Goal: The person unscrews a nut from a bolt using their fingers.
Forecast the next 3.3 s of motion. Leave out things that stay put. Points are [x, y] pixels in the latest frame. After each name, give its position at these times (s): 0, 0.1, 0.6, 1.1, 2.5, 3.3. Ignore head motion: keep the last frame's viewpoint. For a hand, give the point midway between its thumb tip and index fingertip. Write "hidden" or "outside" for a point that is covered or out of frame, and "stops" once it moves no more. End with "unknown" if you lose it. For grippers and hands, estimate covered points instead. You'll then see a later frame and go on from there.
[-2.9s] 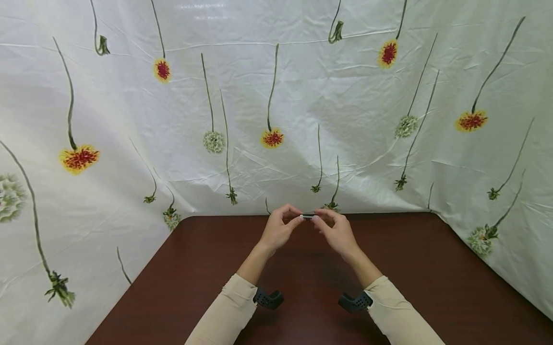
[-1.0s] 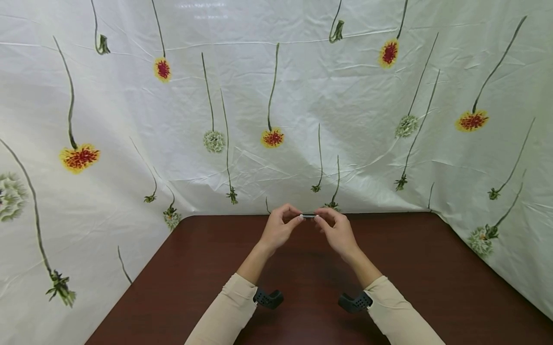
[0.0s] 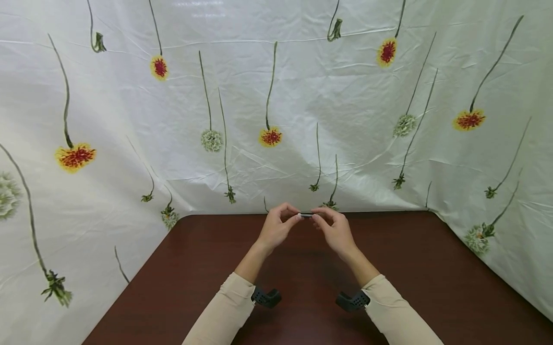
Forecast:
metal bolt: [306, 215] [306, 215] [306, 215] [306, 215] [298, 224] [289, 250]
small metal nut: [314, 216] [314, 216] [314, 215] [315, 215] [324, 222] [341, 247]
left hand: [290, 215] [290, 215] [289, 214] [289, 215] [282, 225] [274, 250]
right hand: [301, 213] [301, 213] [301, 214] [301, 214] [311, 222] [328, 248]

